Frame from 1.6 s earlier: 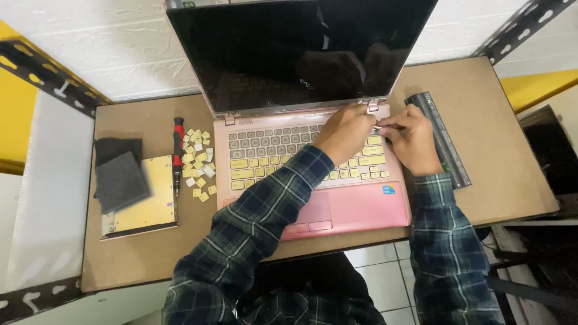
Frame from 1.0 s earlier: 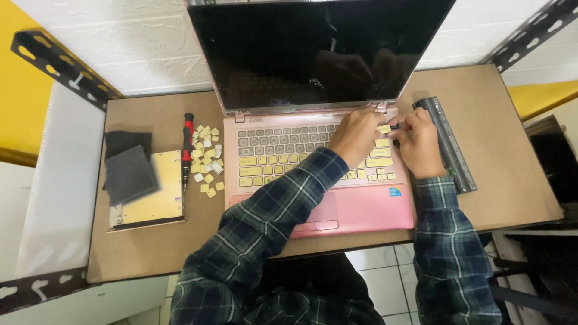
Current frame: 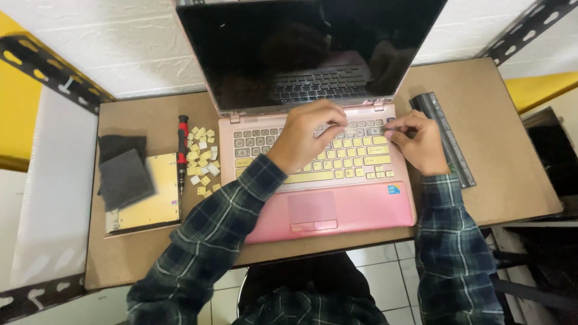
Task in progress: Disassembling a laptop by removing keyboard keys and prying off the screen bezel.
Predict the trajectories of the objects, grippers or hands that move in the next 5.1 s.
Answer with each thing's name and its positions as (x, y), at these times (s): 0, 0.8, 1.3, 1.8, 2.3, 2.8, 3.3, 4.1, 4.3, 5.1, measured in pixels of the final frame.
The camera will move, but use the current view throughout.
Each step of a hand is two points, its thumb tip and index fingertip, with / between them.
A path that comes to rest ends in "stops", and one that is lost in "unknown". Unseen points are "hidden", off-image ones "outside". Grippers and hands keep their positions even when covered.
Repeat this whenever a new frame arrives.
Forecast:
long yellow keycap: (336, 125) (320, 120) (316, 119) (316, 119) (314, 119) (315, 120) (314, 120) (315, 113) stops
left hand: (343, 127)/(348, 126) (323, 122)/(328, 120) (319, 122)/(325, 118) (320, 122)/(325, 118) (319, 123)/(323, 118) (319, 122)/(323, 119) (318, 123)/(322, 120) (316, 122)/(315, 105) stops
right hand: (384, 135)/(385, 124) (388, 134)/(388, 126) (385, 140)/(385, 136) (384, 142)/(383, 135) (387, 142)/(386, 136) (387, 140)/(385, 135) (387, 145)/(383, 136) stops

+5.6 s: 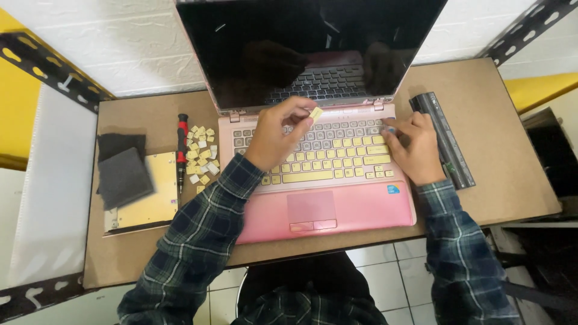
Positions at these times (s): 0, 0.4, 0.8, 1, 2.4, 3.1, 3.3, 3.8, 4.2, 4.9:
long yellow keycap: (315, 114) (306, 115) (306, 116) (307, 117) hidden hidden (201, 213) stops
left hand: (311, 120)/(317, 104) (303, 121)/(308, 105) (302, 123)/(307, 104) (304, 126)/(309, 104) (185, 178)/(188, 178) (282, 159)/(285, 154) (362, 138)/(360, 128) (371, 136)/(368, 134) (374, 126)/(376, 123) (396, 127)/(401, 106)
right hand: (386, 133)/(385, 122) (383, 132)/(382, 125) (382, 133)/(381, 123) (377, 137)/(382, 119) (380, 136)/(382, 124) (405, 130)/(402, 125) (405, 131)/(403, 126) (401, 132)/(400, 130) (400, 130)/(398, 124) (406, 128)/(407, 130)

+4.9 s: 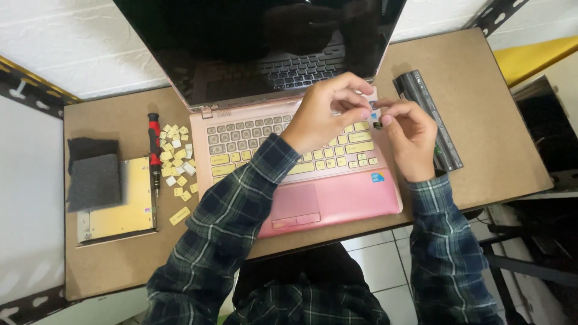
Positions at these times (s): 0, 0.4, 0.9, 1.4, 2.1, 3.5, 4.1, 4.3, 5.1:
thin metal key stabilizer wire: (374, 107) (394, 119) hidden hidden hidden hidden hidden hidden hidden
left hand: (370, 114)/(374, 91) (390, 122)/(395, 102) (334, 127)/(334, 130) (149, 220)/(154, 216) (165, 219)/(167, 220) (179, 223)/(174, 221) (190, 183)/(190, 177) (220, 168)/(217, 158) (215, 162)/(215, 159)
right hand: (382, 114)/(384, 116) (394, 129)/(410, 101) (375, 127)/(376, 107) (347, 136)/(345, 125) (349, 134)/(349, 125) (347, 137)/(347, 128) (325, 148)/(323, 136) (301, 164)/(299, 146) (347, 136)/(347, 114)

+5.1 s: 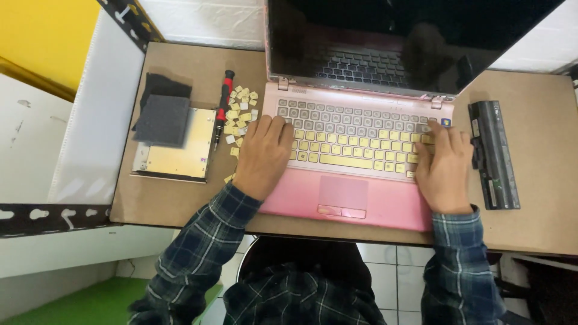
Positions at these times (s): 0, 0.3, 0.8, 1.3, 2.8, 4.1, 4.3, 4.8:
left hand: (289, 131)/(289, 128) (293, 135)/(286, 130) (289, 132)/(289, 130) (285, 134)/(286, 137) (273, 132)/(285, 124) (382, 137)/(386, 125) (377, 141)/(387, 124) (381, 134)/(391, 128)
right hand: (420, 144)/(428, 122) (429, 141)/(431, 119) (434, 139)/(428, 119) (426, 138)/(428, 127) (438, 139)/(434, 117) (399, 146)/(405, 100) (398, 146)/(398, 102) (395, 140)/(394, 109)

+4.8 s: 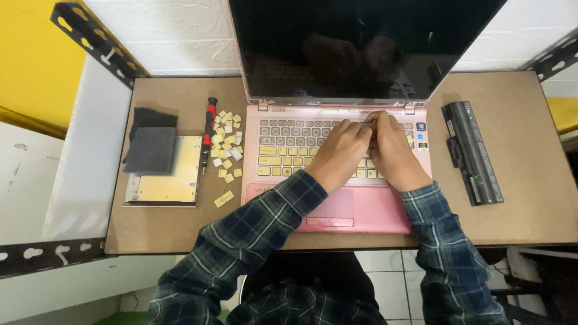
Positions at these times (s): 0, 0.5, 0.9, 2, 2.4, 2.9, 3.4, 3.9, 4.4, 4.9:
small yellow keycap: hidden hidden (376, 140) (388, 130) (396, 133) (383, 142) (378, 145) (218, 132) hidden hidden
left hand: (358, 143)/(367, 137) (356, 148)/(365, 142) (358, 149)/(364, 147) (365, 138)/(366, 138) (377, 140)/(378, 147) (370, 139)/(376, 136) (375, 151)/(379, 146) (224, 137)/(223, 130) (216, 152)/(216, 151) (251, 135)/(252, 132)
right hand: (373, 147)/(367, 119) (373, 150)/(365, 121) (378, 144)/(374, 116) (392, 130)/(389, 127) (396, 128)/(393, 132) (387, 136)/(382, 141) (375, 144)/(382, 144) (390, 143)/(392, 135) (383, 151)/(385, 136) (398, 143)/(398, 132)

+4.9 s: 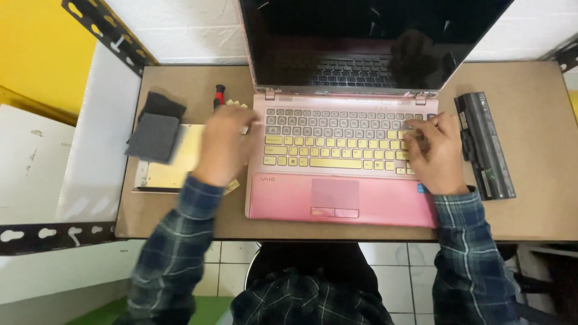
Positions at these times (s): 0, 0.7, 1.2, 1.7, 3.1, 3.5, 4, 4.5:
small yellow keycap: (392, 135) (392, 135) (392, 135) (392, 135) (392, 135) (408, 130) (265, 165) hidden
left hand: (257, 124)/(258, 121) (394, 138)/(391, 133) (386, 133)/(389, 124) (393, 137)/(391, 136) (393, 129)/(397, 126) (399, 129)/(398, 132) (282, 169)/(277, 164) (229, 144)/(224, 138)
right hand: (407, 135)/(408, 124) (404, 138)/(406, 111) (399, 135)/(393, 116) (410, 127)/(407, 123) (412, 128)/(409, 107) (402, 135)/(403, 107) (406, 133)/(400, 107) (407, 134)/(396, 108)

